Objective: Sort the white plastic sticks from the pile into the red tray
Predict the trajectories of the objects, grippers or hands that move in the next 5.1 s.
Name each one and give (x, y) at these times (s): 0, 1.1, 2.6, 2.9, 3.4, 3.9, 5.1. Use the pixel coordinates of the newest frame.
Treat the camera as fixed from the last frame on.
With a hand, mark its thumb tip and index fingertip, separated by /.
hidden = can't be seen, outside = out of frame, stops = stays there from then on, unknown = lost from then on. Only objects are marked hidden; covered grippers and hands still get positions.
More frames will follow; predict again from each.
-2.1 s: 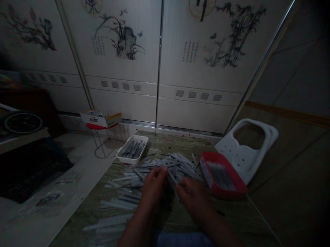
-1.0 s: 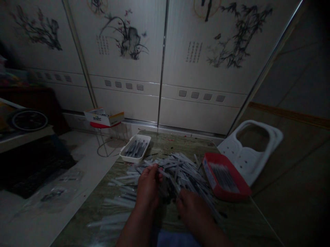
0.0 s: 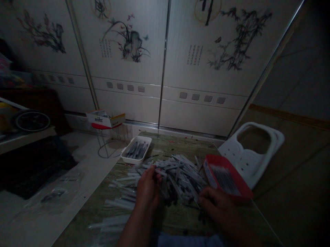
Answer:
translucent white plastic pen barrel: (165, 176) (178, 180) (177, 175) (179, 176) stops
thin pen refill: (194, 193) (185, 182) hidden hidden hidden hidden hidden
left hand: (155, 167)/(155, 168) (174, 172)/(172, 176) (170, 170)/(170, 173) (172, 171)/(172, 174) stops
right hand: (200, 198)/(203, 206) (187, 181)/(192, 192) (197, 195)/(196, 197) (193, 183)/(191, 183) (190, 183)/(189, 184) (189, 182)/(189, 183) (192, 174)/(188, 184)

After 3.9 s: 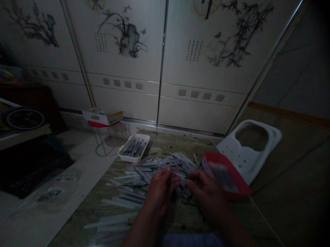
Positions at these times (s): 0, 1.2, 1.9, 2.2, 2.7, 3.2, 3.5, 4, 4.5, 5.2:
translucent white plastic pen barrel: (178, 175) (179, 174) (180, 173) (180, 173) (183, 174) (185, 174) (194, 173) (201, 174) (200, 176) (199, 177)
left hand: (172, 168)/(171, 173) (172, 168)/(171, 172) (172, 168)/(172, 171) (173, 169)/(173, 171) (174, 169)/(173, 171) (180, 172)/(178, 172) (184, 181)/(183, 179) (188, 195)/(190, 197) (188, 195)/(190, 198) (179, 172)/(177, 168)
right hand: (188, 181)/(188, 181) (191, 172)/(187, 182) (188, 175)/(189, 187) (189, 175)/(189, 186) (195, 172)/(189, 184) (195, 174)/(193, 182) (214, 174)/(211, 176) (219, 174)/(214, 178) stops

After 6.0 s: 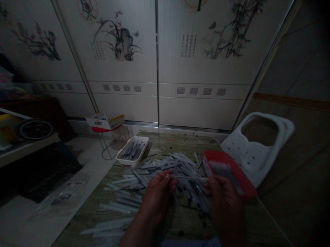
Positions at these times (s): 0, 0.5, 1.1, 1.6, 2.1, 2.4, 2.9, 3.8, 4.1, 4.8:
translucent white plastic pen barrel: (190, 178) (189, 179) (186, 181) (185, 185) (184, 187) (176, 186) (213, 172) (221, 168) hidden hidden
left hand: (170, 175)/(170, 172) (171, 176)/(170, 173) (170, 175)/(170, 172) (169, 174)/(168, 171) (168, 174)/(168, 170) (166, 171)/(164, 167) (171, 171)/(167, 166) (160, 170)/(159, 169) (157, 170)/(155, 168) (154, 168)/(152, 167)
right hand: (212, 178)/(209, 181) (210, 178)/(207, 181) (199, 181)/(199, 181) (187, 184)/(186, 187) (184, 188)/(183, 189) (182, 190)/(178, 190) (210, 178)/(208, 180) (218, 169)/(215, 170) (197, 178)/(195, 180) (179, 201)/(179, 204)

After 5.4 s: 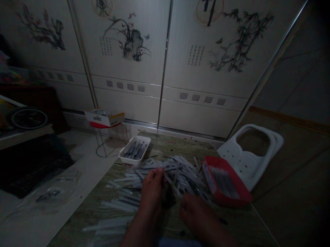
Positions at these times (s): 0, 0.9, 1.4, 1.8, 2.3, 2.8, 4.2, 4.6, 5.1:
translucent white plastic pen barrel: (171, 181) (164, 175) (162, 173) (162, 173) (165, 174) (173, 176) (174, 176) (178, 176) (178, 176)
thin pen refill: hidden hidden (191, 184) (196, 186) (189, 182) (185, 179) hidden hidden hidden
left hand: (165, 168)/(165, 174) (160, 167)/(160, 171) (158, 168)/(157, 171) (156, 168)/(155, 171) (160, 169)/(159, 173) (169, 172)/(167, 176) (170, 173)/(167, 176) stops
right hand: (185, 208)/(184, 210) (187, 187)/(187, 190) (198, 187)/(198, 194) (202, 188)/(204, 197) (197, 185)/(199, 194) (191, 179)/(190, 187) (188, 202)/(187, 203) (187, 180)/(187, 180) (187, 181)/(188, 181)

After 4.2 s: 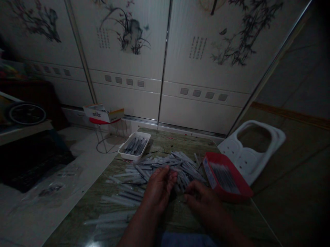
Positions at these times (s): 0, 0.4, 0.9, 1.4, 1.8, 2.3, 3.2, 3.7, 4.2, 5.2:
translucent white plastic pen barrel: (174, 172) (178, 171) (178, 172) (179, 172) (180, 174) (182, 175) (182, 173) (183, 175) (184, 175) (185, 176)
left hand: (169, 168)/(167, 171) (170, 168)/(168, 171) (172, 169)/(169, 172) (172, 168)/(169, 172) (174, 168)/(171, 172) (178, 169)/(175, 172) (177, 170)/(173, 170) (179, 171)/(174, 172) (179, 170)/(175, 173) (181, 173)/(177, 174)
right hand: (188, 197)/(187, 198) (187, 176)/(187, 175) (187, 177)/(188, 177) (186, 176)/(187, 177) (186, 177)/(185, 179) (190, 179)/(189, 188) (189, 178)/(186, 177) (189, 179)/(187, 179) (191, 179)/(188, 182) (193, 179)/(194, 193)

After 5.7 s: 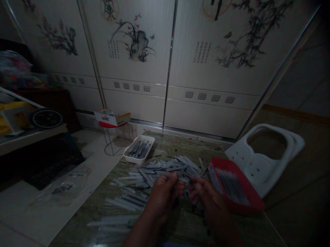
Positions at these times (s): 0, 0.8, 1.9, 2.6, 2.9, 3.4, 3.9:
translucent white plastic pen barrel: (184, 180) (185, 182) (188, 181) (196, 178) stops
left hand: (178, 174)/(177, 178) (181, 178)/(180, 181) (181, 176)/(178, 179) (182, 183)/(182, 183) (182, 195)/(181, 193) (184, 196)/(186, 194) unknown
right hand: (198, 183)/(190, 182) (195, 187)/(190, 182) (194, 183)/(192, 193) (204, 179)/(203, 184) (205, 179)/(204, 185) (206, 179)/(204, 184) (209, 178)/(210, 178)

